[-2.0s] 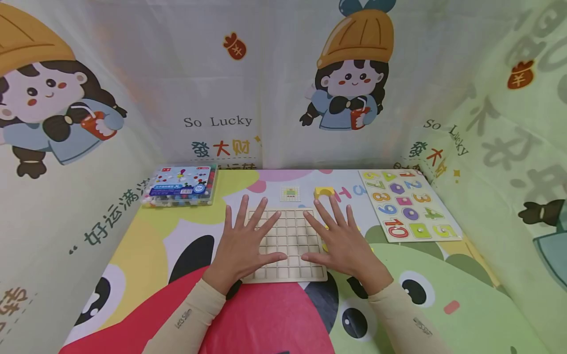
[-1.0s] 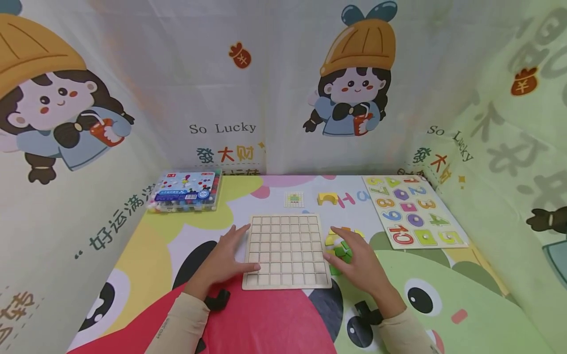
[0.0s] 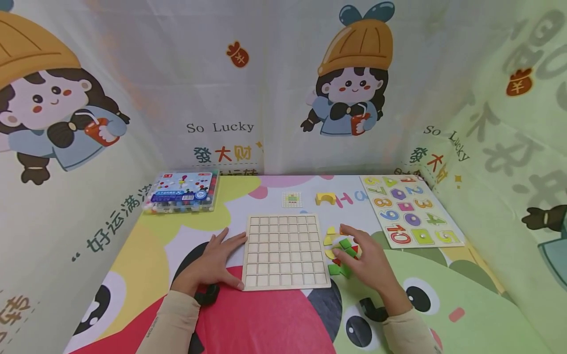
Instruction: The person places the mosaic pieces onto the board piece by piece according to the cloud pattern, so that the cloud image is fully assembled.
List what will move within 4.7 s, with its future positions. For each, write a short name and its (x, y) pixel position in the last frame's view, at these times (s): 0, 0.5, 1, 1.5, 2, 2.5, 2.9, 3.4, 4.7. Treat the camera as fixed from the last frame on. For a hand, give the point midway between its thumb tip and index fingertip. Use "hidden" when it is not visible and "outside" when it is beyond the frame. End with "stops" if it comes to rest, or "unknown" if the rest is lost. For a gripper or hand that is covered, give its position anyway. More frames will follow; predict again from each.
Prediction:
orange square tile: hidden (343, 230) (343, 230) (342, 230) (343, 230) (330, 227) (300, 227) (283, 228) (282, 228)
right hand: (338, 241) (342, 240) (350, 235) (342, 232) (342, 235) (329, 231) (300, 230) (282, 228) (280, 231)

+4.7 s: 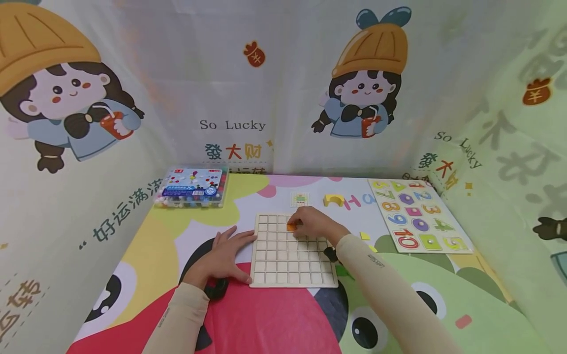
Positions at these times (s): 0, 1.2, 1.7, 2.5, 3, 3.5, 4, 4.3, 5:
yellow curved tile: (367, 237) (367, 237) (367, 237) (368, 237) (368, 238) (369, 238) (364, 236) (343, 231) (306, 228)
right hand: (289, 231) (363, 237) (359, 242) (364, 239) (364, 241) (364, 242) (359, 238) (338, 235) (303, 232)

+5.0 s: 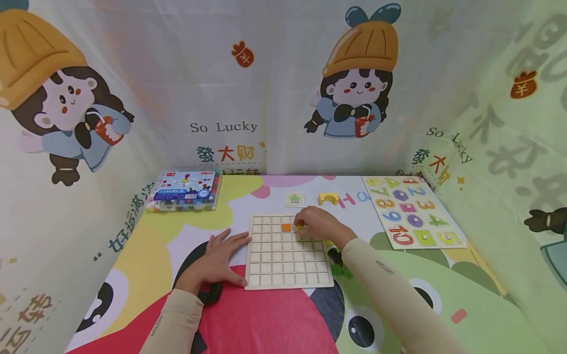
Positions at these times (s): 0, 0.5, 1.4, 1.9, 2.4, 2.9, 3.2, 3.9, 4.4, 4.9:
yellow curved tile: (365, 246) (365, 246) (365, 246) (365, 246) (365, 246) (365, 246) (365, 246) (366, 246) (365, 245) (345, 238)
right hand: (296, 232) (291, 232) (291, 232) (292, 231) (300, 231) (339, 238) (362, 244) (366, 252) (364, 250) (343, 243)

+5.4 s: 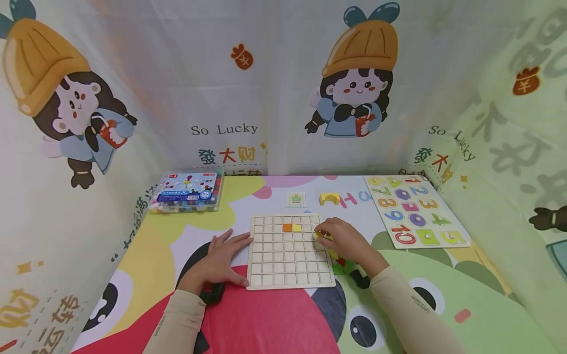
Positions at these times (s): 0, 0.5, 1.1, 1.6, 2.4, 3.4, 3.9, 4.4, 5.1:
yellow curved tile: (319, 235) (310, 234) stops
right hand: (316, 239) (306, 240) (303, 240) (303, 242) (305, 242) (350, 255) (373, 262) stops

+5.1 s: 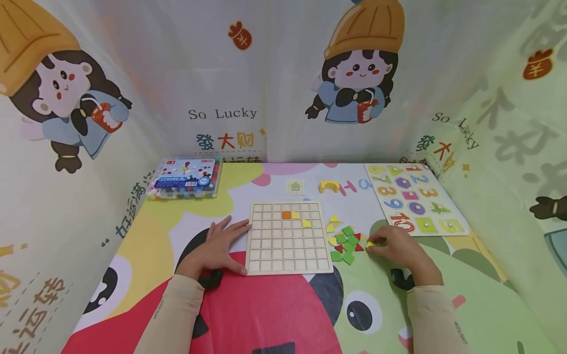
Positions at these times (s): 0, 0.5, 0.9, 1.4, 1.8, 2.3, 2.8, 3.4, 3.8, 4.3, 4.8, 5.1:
yellow curved tile: (370, 245) (354, 235) (326, 233) (312, 232) (308, 232) stops
right hand: (370, 249) (354, 238) (324, 238) (310, 237) (306, 238) (305, 238) (304, 237) (315, 228) (332, 226) (340, 222) (334, 226) (336, 227)

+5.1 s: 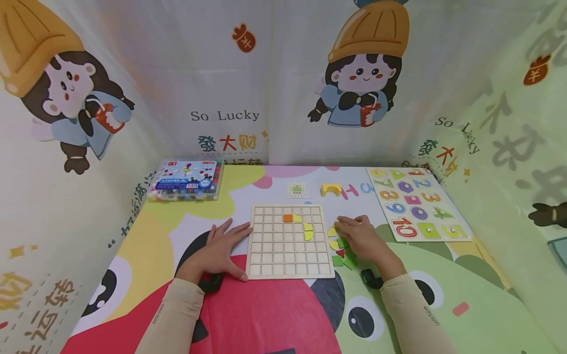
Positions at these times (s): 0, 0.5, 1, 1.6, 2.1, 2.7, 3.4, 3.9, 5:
yellow curved tile: (338, 224) (343, 230) (343, 232) (342, 231) (329, 227) (298, 219) (277, 219) stops
right hand: (338, 231) (342, 235) (342, 235) (340, 236) (326, 233) (299, 225) (277, 224) stops

